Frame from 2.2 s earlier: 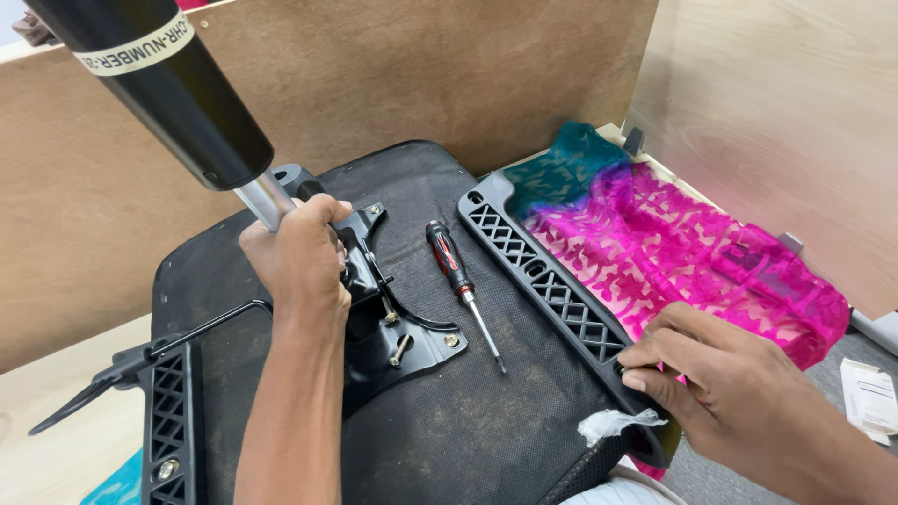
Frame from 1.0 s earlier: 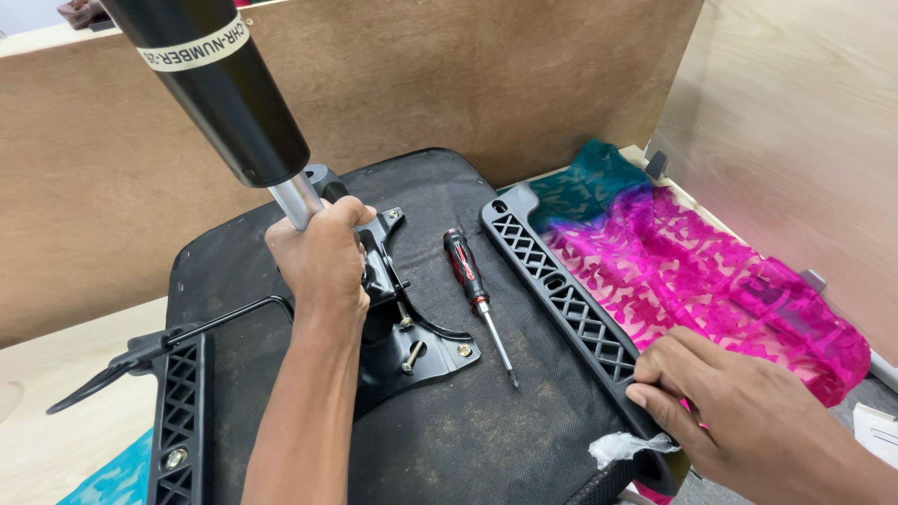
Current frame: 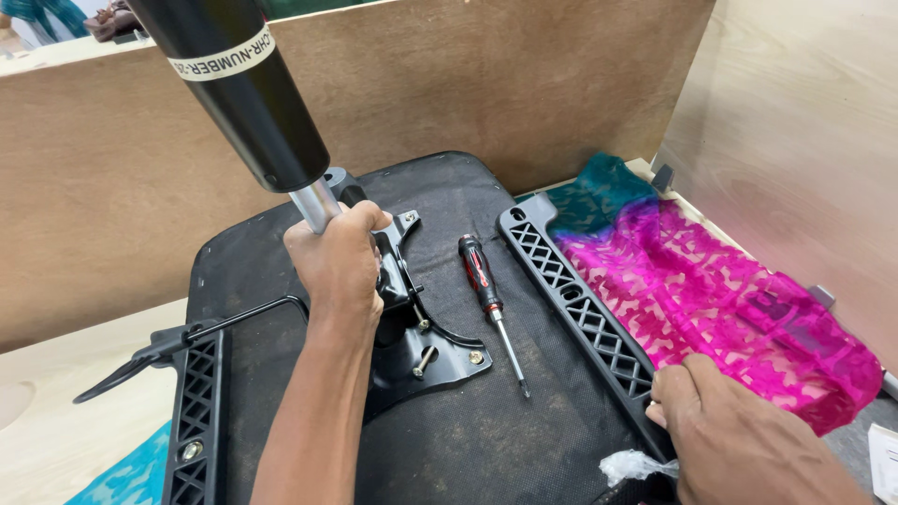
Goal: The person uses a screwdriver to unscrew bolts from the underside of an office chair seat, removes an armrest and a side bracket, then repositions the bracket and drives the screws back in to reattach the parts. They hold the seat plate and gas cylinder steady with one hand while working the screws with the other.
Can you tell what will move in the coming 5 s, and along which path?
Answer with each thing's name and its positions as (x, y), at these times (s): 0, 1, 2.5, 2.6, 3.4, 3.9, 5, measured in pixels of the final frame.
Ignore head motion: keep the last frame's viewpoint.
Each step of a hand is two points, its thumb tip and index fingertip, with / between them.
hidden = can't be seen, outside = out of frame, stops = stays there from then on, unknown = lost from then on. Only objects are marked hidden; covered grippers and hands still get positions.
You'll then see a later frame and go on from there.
red and black screwdriver: (491, 304) (491, 304) (744, 340) (746, 340) (733, 333) (732, 331) (760, 347)
silver bolt: hidden hidden (654, 408) (655, 408) (658, 403) (667, 391) (668, 388)
right hand: (663, 413)/(685, 408) (626, 401)/(661, 399) (762, 333)/(795, 205) (764, 330)/(789, 209) (744, 332)/(773, 210) (740, 319)/(768, 218) (800, 341)/(763, 227)

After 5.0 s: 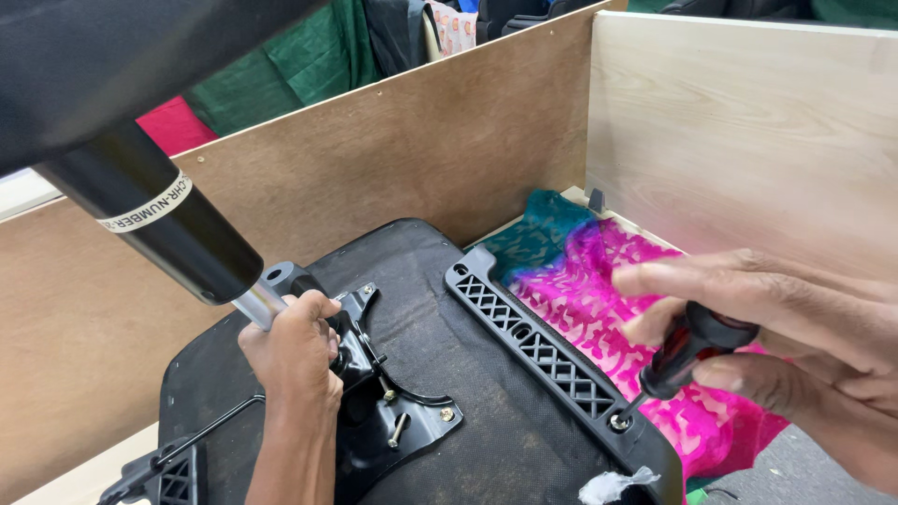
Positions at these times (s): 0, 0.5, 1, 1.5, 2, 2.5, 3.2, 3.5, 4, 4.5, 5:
red and black screwdriver: (668, 372) (653, 362) (633, 337) (529, 385) (468, 411) stops
right hand: (696, 359)/(638, 268) (683, 349)/(643, 253) (625, 315)/(632, 210) (496, 333)/(502, 262) (444, 358)/(450, 320) (623, 477)/(635, 457) (621, 444)/(650, 435) (622, 446)/(640, 420) (624, 434)/(644, 416) (624, 444)/(636, 409) (616, 431)/(643, 407)

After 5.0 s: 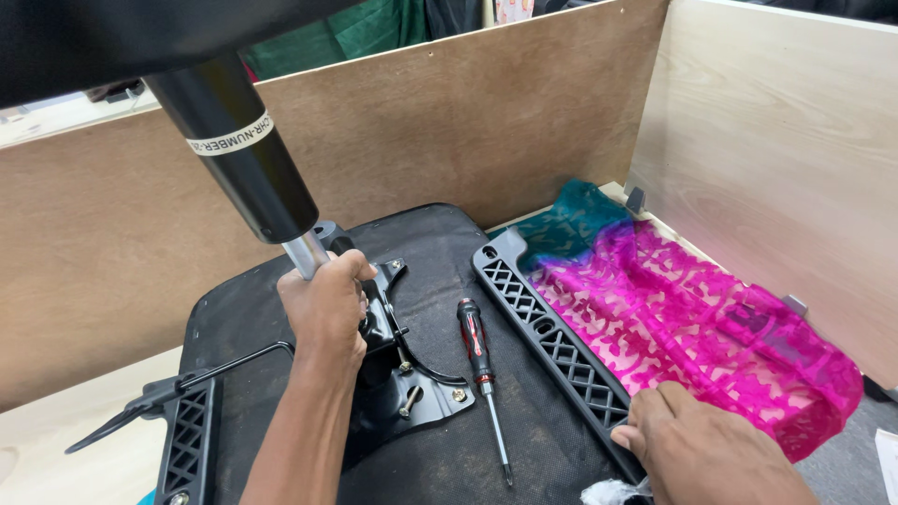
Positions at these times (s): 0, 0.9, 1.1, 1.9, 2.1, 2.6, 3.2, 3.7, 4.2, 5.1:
silver bolt: hidden hidden hidden hidden (638, 430) (520, 436) (396, 442) stops
right hand: (621, 431)/(651, 413) (631, 443)/(658, 432) (628, 437)/(657, 431) (647, 455)/(671, 438) (639, 454)/(649, 430) (443, 423)/(456, 412) (411, 404)/(403, 388) (448, 400)/(412, 388) (564, 414)/(572, 419) (632, 444)/(642, 443)

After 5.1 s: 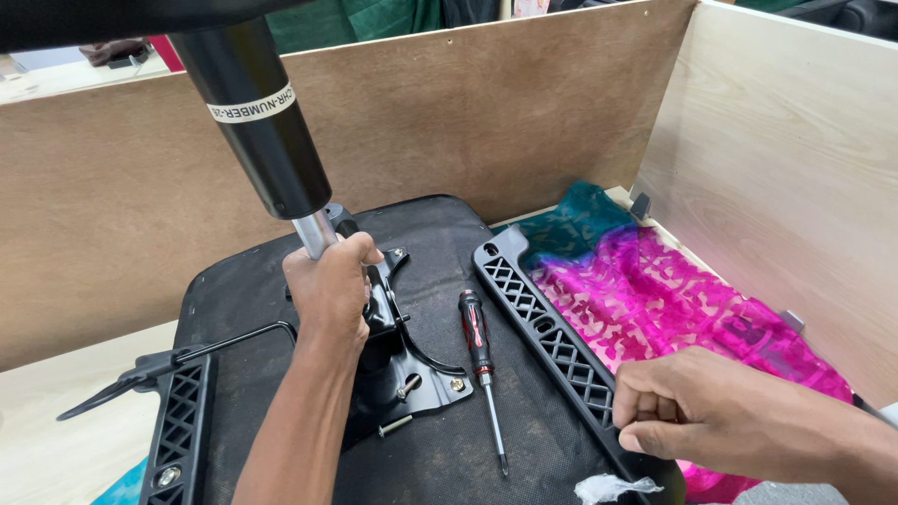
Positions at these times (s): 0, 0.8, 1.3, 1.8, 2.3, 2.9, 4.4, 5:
silver bolt: hidden (672, 404) hidden hidden hidden hidden (683, 418) (657, 429)
left hand: (372, 254)/(352, 259) (370, 254)/(356, 272) (370, 254)/(355, 268) (368, 256)/(354, 269) (368, 257)/(359, 268) (369, 258)/(358, 272) (366, 272)/(352, 291) (366, 271)/(356, 288)
right hand: (636, 437)/(646, 437) (694, 397)/(683, 386) (628, 402)/(641, 405) (631, 395)/(631, 397) (672, 408)/(641, 396) (651, 397)/(636, 388) (703, 404)/(686, 389) (673, 430)/(659, 419)

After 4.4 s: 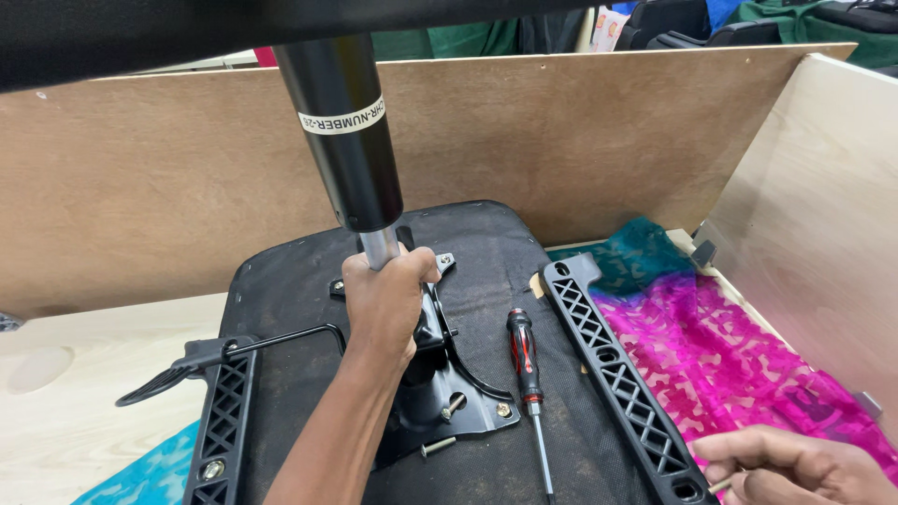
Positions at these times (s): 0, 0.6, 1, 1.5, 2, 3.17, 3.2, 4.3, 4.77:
silver bolt: (720, 487) (695, 493) (691, 494) (685, 494) hidden (669, 468) (670, 469) hidden hidden
left hand: (430, 268)/(414, 284) (430, 267)/(419, 282) (430, 267)/(416, 281) (431, 267)/(420, 281) (430, 265)/(421, 280) (437, 248)/(423, 255) stops
right hand: (746, 478)/(729, 457) (714, 500)/(698, 483) (687, 499)/(687, 480) (707, 502)/(697, 480) (676, 493)/(718, 495) outside/(660, 475) outside/(662, 475) (659, 494)/(678, 488) (662, 487)/(678, 488)

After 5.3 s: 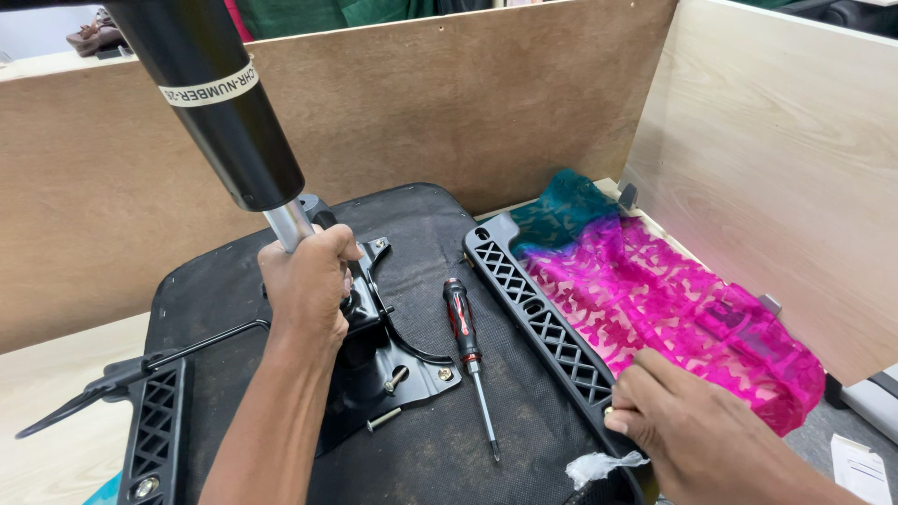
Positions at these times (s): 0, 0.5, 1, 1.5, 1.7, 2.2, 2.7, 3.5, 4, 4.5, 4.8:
silver bolt: (610, 412) (618, 408) (618, 396) (618, 396) (618, 396) (618, 396) (613, 402) hidden hidden hidden hidden
right hand: (612, 422)/(633, 422) (627, 406)/(626, 379) (586, 417)/(606, 349) (610, 435)/(610, 359) (601, 440)/(603, 359) (593, 444)/(598, 354) (628, 422)/(620, 408) (613, 440)/(623, 415) (593, 415)/(616, 414) (608, 433)/(617, 412) (602, 412)/(624, 401)

